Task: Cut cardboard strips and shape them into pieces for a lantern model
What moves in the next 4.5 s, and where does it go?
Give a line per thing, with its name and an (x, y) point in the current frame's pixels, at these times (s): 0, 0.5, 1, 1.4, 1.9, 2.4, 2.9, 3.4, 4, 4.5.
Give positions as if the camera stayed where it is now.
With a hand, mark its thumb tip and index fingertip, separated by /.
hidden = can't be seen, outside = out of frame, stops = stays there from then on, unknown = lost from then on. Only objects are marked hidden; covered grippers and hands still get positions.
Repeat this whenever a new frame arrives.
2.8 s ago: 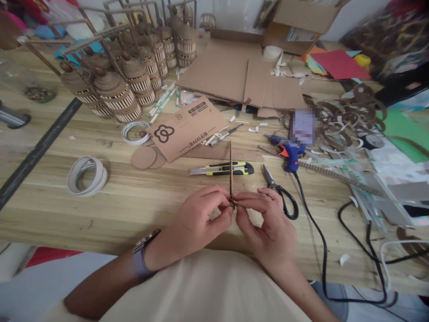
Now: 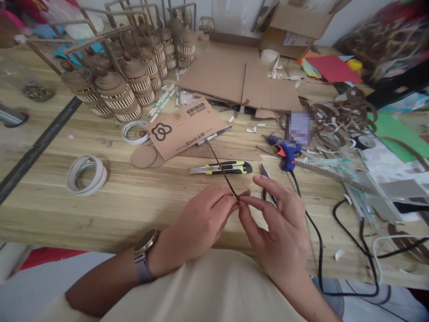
narrow corrugated cardboard strip: (227, 179) (237, 182) (230, 184) (228, 182) (227, 183) (233, 182) (233, 177) (234, 183) (230, 189) (228, 185)
left hand: (236, 204)/(242, 206) (234, 207)/(239, 212) (232, 211)/(230, 204) (227, 209)/(226, 215) (233, 209)/(235, 196) (226, 204)/(235, 209) (229, 197)/(237, 204) (233, 203)/(240, 209) (229, 203)/(233, 213) (230, 203)/(235, 211)
right hand: (244, 202)/(241, 199) (249, 199)/(245, 202) (237, 203)/(235, 206) (239, 206)/(237, 209) (239, 206)/(235, 209) (239, 206)/(234, 210) (229, 206)/(230, 204) (239, 204)/(234, 206) (241, 202)/(237, 201) (239, 207)/(233, 209)

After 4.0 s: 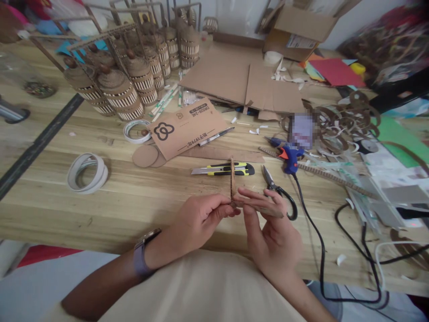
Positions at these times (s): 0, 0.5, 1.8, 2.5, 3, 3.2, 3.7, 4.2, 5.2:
narrow corrugated cardboard strip: (233, 191) (231, 187) (232, 192) (243, 195) (229, 190) (227, 191) (225, 189) (222, 189) (220, 188)
black-handled scissors: (277, 190) (277, 190) (277, 190) (277, 190) (273, 195) (273, 194) (264, 224) (258, 225) (255, 222)
left hand: (232, 205)/(235, 216) (233, 205)/(237, 213) (236, 212)/(242, 219) (230, 214)/(235, 228) (224, 200)/(223, 219) (221, 193)/(229, 207) (221, 192)/(228, 204) (218, 190)/(223, 204) (220, 188)/(220, 201)
right hand: (244, 205)/(240, 204) (242, 210)/(236, 212) (247, 208)/(242, 205) (270, 189)/(265, 192) (269, 196)/(270, 191) (278, 204)/(275, 192) (256, 237)/(253, 202) (257, 230)/(254, 198) (255, 227)/(250, 199)

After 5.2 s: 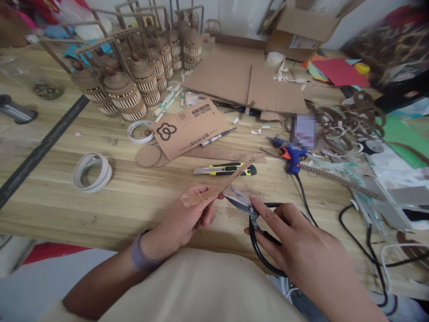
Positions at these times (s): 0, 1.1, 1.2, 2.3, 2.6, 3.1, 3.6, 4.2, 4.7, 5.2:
narrow corrugated cardboard strip: (223, 188) (223, 186) (223, 185) (225, 181) (226, 181) (227, 177) (228, 178) (236, 183) (225, 184) (222, 189)
black-handled scissors: (257, 222) (251, 221) (250, 221) (256, 215) (252, 211) stops
left hand: (223, 187)/(222, 201) (221, 189)/(222, 203) (221, 189)/(222, 202) (221, 194)/(220, 205) (219, 197)/(217, 207) (224, 199)/(224, 204) (226, 205)/(224, 209) (226, 203)/(227, 211) stops
right hand: (258, 226)/(253, 199) (255, 223)/(248, 200) (252, 224)/(246, 200) (260, 218)/(253, 201) (247, 204)/(239, 197) (237, 198)/(230, 192) (236, 199)/(230, 200) (239, 198)/(234, 200) (236, 198)/(229, 199) (236, 198)/(229, 199)

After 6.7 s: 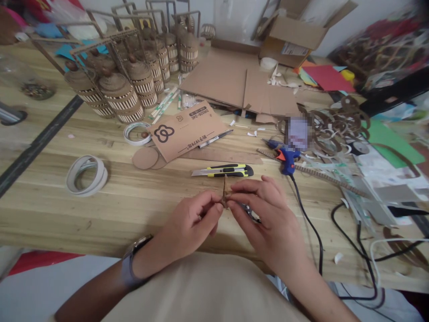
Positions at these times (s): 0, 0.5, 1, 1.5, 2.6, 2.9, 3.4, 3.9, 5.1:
narrow corrugated cardboard strip: (224, 195) (234, 191) (225, 188) (231, 185) (221, 189) (215, 194) (218, 195) (218, 195) (221, 189)
left hand: (222, 205)/(224, 214) (224, 211)/(225, 220) (221, 212)/(225, 220) (217, 208)/(224, 215) (222, 210)/(221, 220) (221, 213)/(221, 223) (227, 221)/(218, 226) (221, 216)/(218, 228) (215, 209)/(221, 213)
right hand: (232, 201)/(227, 203) (243, 199)/(238, 202) (234, 204)/(229, 204) (235, 200)/(232, 203) (229, 206)/(228, 212) (229, 209)/(230, 215) (233, 212)/(231, 220) (237, 212)/(237, 222) (232, 210)/(228, 219)

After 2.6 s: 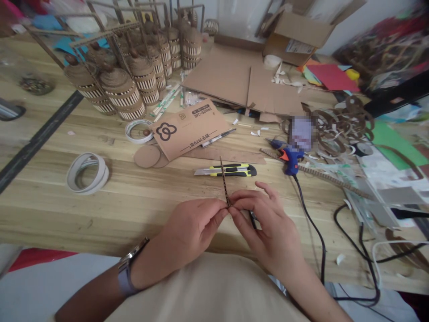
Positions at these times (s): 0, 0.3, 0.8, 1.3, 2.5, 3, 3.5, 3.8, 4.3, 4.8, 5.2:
narrow corrugated cardboard strip: (225, 190) (220, 194) (222, 196) (222, 196) (226, 190) (224, 184) (229, 182) (232, 181) (230, 178) (233, 182) (231, 183)
thin brown paper liner strip: hidden hidden hidden hidden hidden (267, 206) (297, 224) (300, 229) (289, 259) (293, 247) (309, 249)
left hand: (226, 211)/(225, 221) (226, 214)/(225, 224) (232, 222)/(222, 227) (225, 217)/(222, 229) (219, 210)/(226, 214) (213, 197)/(215, 214) (223, 202)/(227, 206) (222, 202)/(228, 207) (224, 199)/(228, 208) (227, 202)/(228, 212) (224, 201)/(225, 213)
right hand: (234, 207)/(234, 213) (234, 211)/(235, 216) (238, 213)/(237, 222) (243, 213)/(243, 224) (237, 211)/(234, 221) (312, 173)/(288, 177) (228, 204)/(226, 202) (234, 203)/(230, 205) (236, 206)/(230, 208) (238, 205)/(232, 208) (240, 203)/(236, 206)

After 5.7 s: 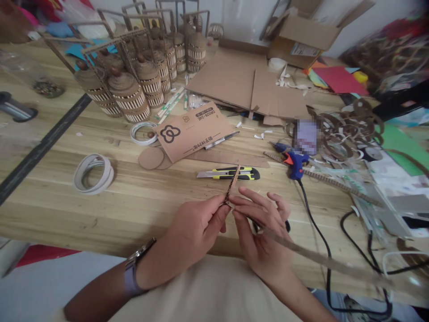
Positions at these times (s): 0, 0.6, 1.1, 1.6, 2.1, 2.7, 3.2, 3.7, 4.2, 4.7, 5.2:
narrow corrugated cardboard strip: (232, 188) (231, 188) (231, 190) (230, 193) (231, 195) (231, 197) (230, 199) (229, 199) (230, 201) (229, 204) (229, 206)
thin brown paper liner strip: (318, 259) (305, 244) (323, 257) (322, 248) (320, 246) (305, 242) (312, 244) (313, 251) (318, 243) (323, 256) (294, 187)
right hand: (238, 208)/(233, 212) (237, 209)/(233, 212) (236, 210)/(234, 213) (241, 210)/(238, 214) (244, 212)/(241, 218) (245, 212)/(242, 215) (244, 212)/(239, 214) (240, 211)/(236, 217) (238, 215)/(240, 221) (241, 213)/(238, 220) (283, 188)/(284, 191)

